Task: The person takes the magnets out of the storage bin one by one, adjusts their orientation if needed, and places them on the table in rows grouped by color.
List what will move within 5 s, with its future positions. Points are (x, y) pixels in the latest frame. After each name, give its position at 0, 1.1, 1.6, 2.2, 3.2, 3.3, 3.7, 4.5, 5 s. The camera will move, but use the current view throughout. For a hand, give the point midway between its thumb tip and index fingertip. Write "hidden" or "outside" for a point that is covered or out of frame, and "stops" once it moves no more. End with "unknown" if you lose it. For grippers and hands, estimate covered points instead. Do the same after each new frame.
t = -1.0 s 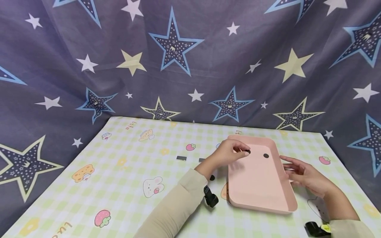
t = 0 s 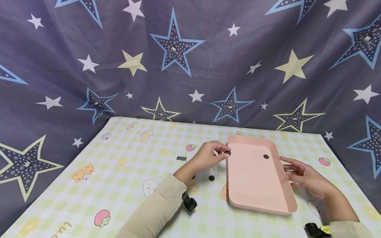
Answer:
round black magnet: (228, 153) (202, 152) (190, 153) (185, 166) (180, 173) stops
left hand: (225, 153) (199, 151) (188, 153) (182, 167) (176, 174) (176, 174) (175, 172) (178, 164) (183, 160)

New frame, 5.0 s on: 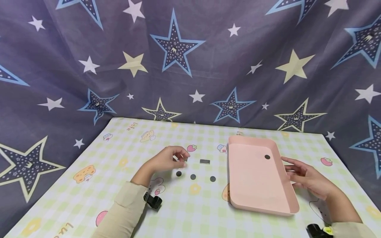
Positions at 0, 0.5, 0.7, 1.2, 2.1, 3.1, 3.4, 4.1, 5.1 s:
left hand: (183, 161) (188, 160) (189, 160) (196, 160) (213, 158) (246, 156) (252, 152) (260, 149) (260, 151)

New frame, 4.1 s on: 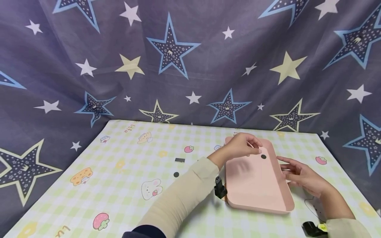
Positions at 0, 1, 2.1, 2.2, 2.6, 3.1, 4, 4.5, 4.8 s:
round black magnet: (264, 157) (264, 157) (264, 157) (263, 156) (264, 162) (265, 165) (264, 162) (265, 156) (264, 156)
left hand: (255, 149) (256, 151) (259, 156) (260, 157) (260, 161) (260, 164) (260, 163) (259, 157) (259, 157)

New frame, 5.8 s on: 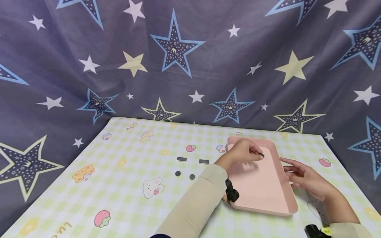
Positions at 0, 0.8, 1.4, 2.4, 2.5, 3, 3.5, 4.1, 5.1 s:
round black magnet: (261, 155) (257, 155) (249, 155) (235, 154) (233, 155) (226, 156) (219, 157) (204, 156) (182, 154)
left hand: (256, 156) (251, 155) (244, 155) (230, 156) (229, 155) (222, 156) (215, 157) (200, 157) (178, 155)

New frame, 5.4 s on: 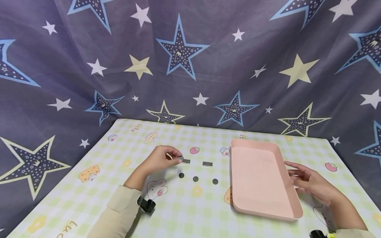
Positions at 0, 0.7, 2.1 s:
round black magnet: (180, 158) (172, 162) (168, 171)
left hand: (177, 158) (168, 163) (164, 172)

